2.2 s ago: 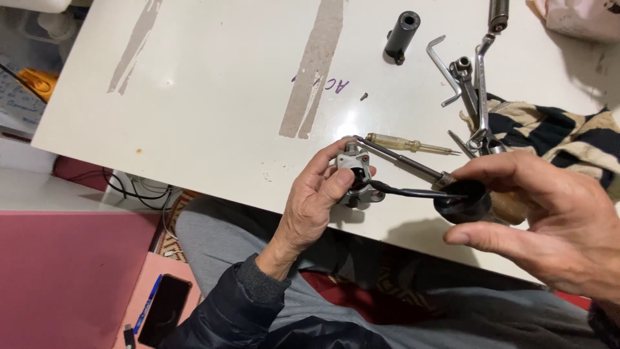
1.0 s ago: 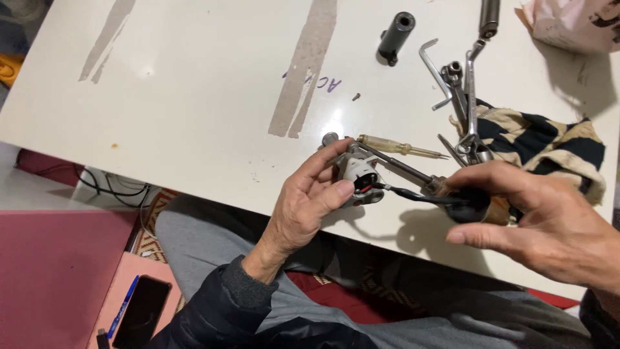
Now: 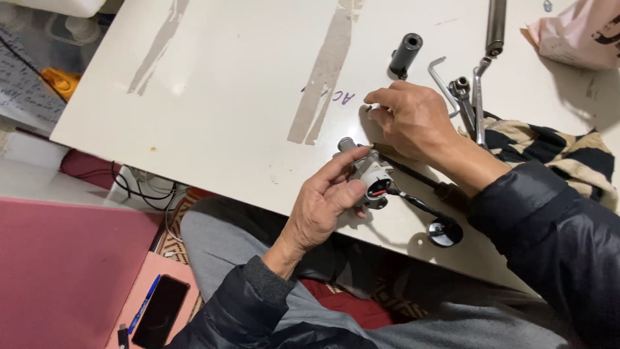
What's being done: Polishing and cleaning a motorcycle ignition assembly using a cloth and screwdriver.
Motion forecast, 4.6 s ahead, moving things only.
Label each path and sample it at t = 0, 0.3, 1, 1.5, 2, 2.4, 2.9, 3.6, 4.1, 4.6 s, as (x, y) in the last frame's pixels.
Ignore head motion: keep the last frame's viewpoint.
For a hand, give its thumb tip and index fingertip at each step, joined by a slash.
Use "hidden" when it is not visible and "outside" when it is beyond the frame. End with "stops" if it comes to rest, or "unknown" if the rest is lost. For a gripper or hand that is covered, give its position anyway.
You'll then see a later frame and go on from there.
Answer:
long screwdriver with wooden handle: (431, 184) (431, 184) (431, 184) hidden hidden hidden hidden (445, 186) (467, 187) (492, 238)
left hand: (363, 184)/(364, 148) (367, 190)/(366, 151) (372, 195)/(361, 145) (373, 209)/(365, 149) (374, 211)/(364, 149) (377, 212)/(366, 149) (374, 209)/(367, 150) (362, 188)/(362, 151) (360, 173)/(361, 150) (359, 169)/(357, 148)
right hand: (377, 113)/(367, 103) (375, 109)/(368, 107) (384, 119)/(389, 127) (390, 167)/(392, 171) (388, 165)/(389, 169) (390, 158)/(390, 162) (393, 162)/(392, 164) (480, 221)/(480, 188) (502, 231)/(487, 205) (546, 304)/(537, 252)

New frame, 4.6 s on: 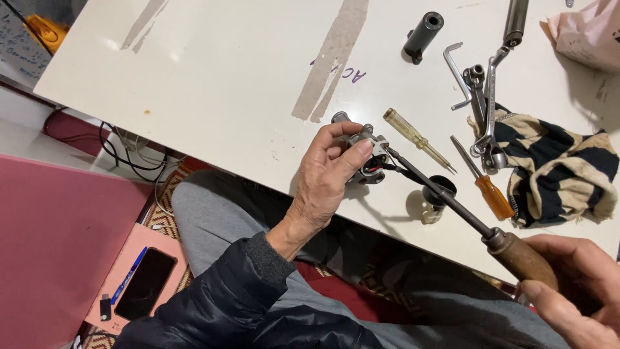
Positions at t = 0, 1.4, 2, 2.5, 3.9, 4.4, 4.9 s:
long screwdriver with wooden handle: (484, 231) (477, 252) (472, 252) (467, 249) (471, 253) (466, 258) (467, 257)
left hand: (365, 151)/(363, 130) (378, 164)/(366, 135) (380, 163)/(369, 137) (382, 162)/(373, 134) (384, 177)/(370, 139) stops
right hand: (531, 296)/(527, 247) (511, 311)/(516, 282) (515, 295)/(496, 303) (512, 285)/(482, 287) (514, 285)/(485, 296) (510, 285)/(475, 287) (510, 281)/(480, 287)

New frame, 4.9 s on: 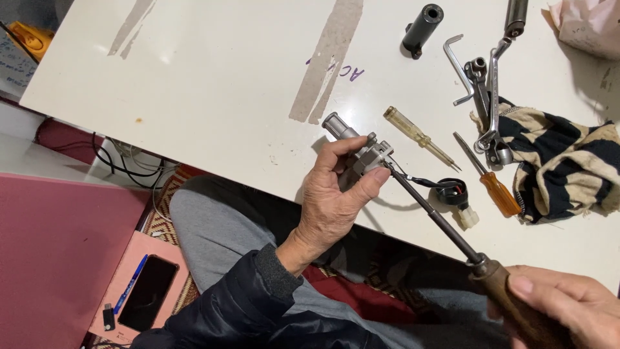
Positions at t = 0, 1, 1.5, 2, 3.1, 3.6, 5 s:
long screwdriver with wooden handle: (471, 254) (472, 257) (470, 254) (471, 249) (472, 248) (469, 260) (498, 169)
left hand: (384, 182)/(367, 142) (384, 185)/(369, 144) (383, 183)/(369, 143) (382, 180)/(367, 138) (380, 180)/(378, 146) (382, 180)/(381, 147) (391, 195)/(378, 143)
right hand: (516, 279)/(485, 284) (497, 307)/(481, 270) (491, 317)/(486, 264) (495, 306)/(481, 255) (478, 311)/(509, 259) (490, 318)/(486, 277) (510, 198)/(512, 184)

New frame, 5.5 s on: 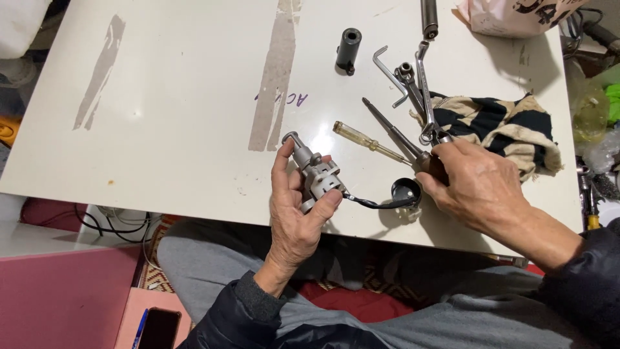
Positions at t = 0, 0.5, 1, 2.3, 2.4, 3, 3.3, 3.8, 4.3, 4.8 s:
silver motorcycle ignition assembly with cable: (318, 174) (312, 169) (337, 173) (340, 169) (339, 167) (337, 163) (336, 165) (352, 165) (356, 188) (363, 194)
long screwdriver with wooden handle: (417, 153) (410, 148) (383, 141) stops
left hand: (335, 199)/(291, 139) (304, 182)/(307, 130) (306, 158)/(357, 163) (297, 157)/(334, 149) (289, 156)/(325, 140) (282, 147)/(315, 148) (279, 146)/(302, 152) (301, 162)/(317, 139) (321, 169)/(356, 180) (346, 180)/(379, 179)
right hand: (425, 173)/(440, 162) (418, 165)/(426, 136) (381, 177)/(362, 165) (387, 173)/(375, 161) (388, 171)/(376, 161) (385, 182)/(374, 164) (381, 187)/(372, 166) (398, 168)/(384, 163) (401, 162)/(382, 153) (398, 164)/(377, 141)

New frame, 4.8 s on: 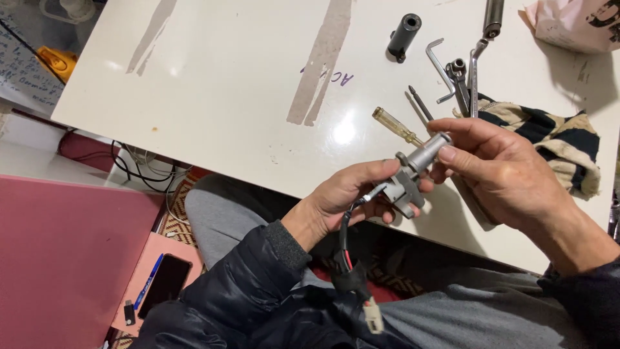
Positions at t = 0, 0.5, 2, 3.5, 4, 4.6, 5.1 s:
silver motorcycle ignition assembly with cable: (404, 180) (356, 133) (419, 144) (445, 112) (445, 111) (452, 129) (434, 114)
black and beige striped cloth: (547, 143) (547, 143) (556, 150) (469, 162) (491, 143) (493, 152) (461, 156)
left hand: (392, 162)/(424, 167) (350, 134)/(357, 107) (402, 141)/(432, 109) (441, 116)/(468, 94) (441, 133)/(456, 87) (465, 165)/(458, 97) (432, 141)/(454, 92)
right hand: (447, 155)/(427, 128) (447, 184)/(414, 182) outside (474, 164)/(469, 135) (510, 145)/(482, 115) (510, 128)/(501, 86) (469, 157)/(458, 138)

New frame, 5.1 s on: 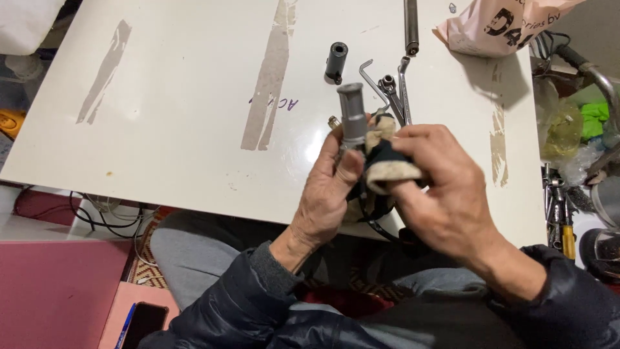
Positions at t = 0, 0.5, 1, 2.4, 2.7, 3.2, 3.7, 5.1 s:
silver motorcycle ignition assembly with cable: (355, 138) (360, 155) (362, 157) (362, 152) (366, 155) (359, 155) (360, 163) (349, 158)
black and beige striped cloth: (386, 170) (398, 176) (400, 173) (390, 181) (394, 182) (396, 177) (412, 178) (421, 171)
left hand: (354, 161)/(369, 119) (335, 152)/(368, 130) (374, 178)/(380, 136) (362, 170)/(371, 137) (375, 175)/(373, 138) (352, 165)/(362, 139) (357, 173)/(367, 147) (338, 163)/(355, 146)
right hand: (391, 170)/(381, 155) (404, 184)/(381, 143) (404, 168)/(388, 145) (400, 176)/(386, 159) (396, 175)/(388, 160) (399, 168)/(383, 137) (410, 152)/(401, 147) (431, 131)/(434, 126)

